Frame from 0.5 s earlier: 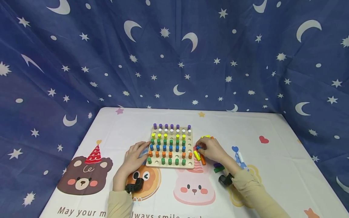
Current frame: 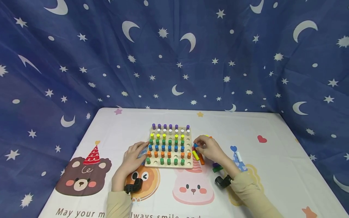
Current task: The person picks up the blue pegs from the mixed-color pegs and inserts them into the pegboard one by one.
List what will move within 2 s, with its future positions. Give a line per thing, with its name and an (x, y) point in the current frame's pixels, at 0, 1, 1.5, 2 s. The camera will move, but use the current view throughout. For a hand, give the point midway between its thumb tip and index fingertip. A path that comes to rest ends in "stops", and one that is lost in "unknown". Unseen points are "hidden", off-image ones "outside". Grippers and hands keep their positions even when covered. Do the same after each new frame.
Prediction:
blue peg: (196, 146) (189, 146) stops

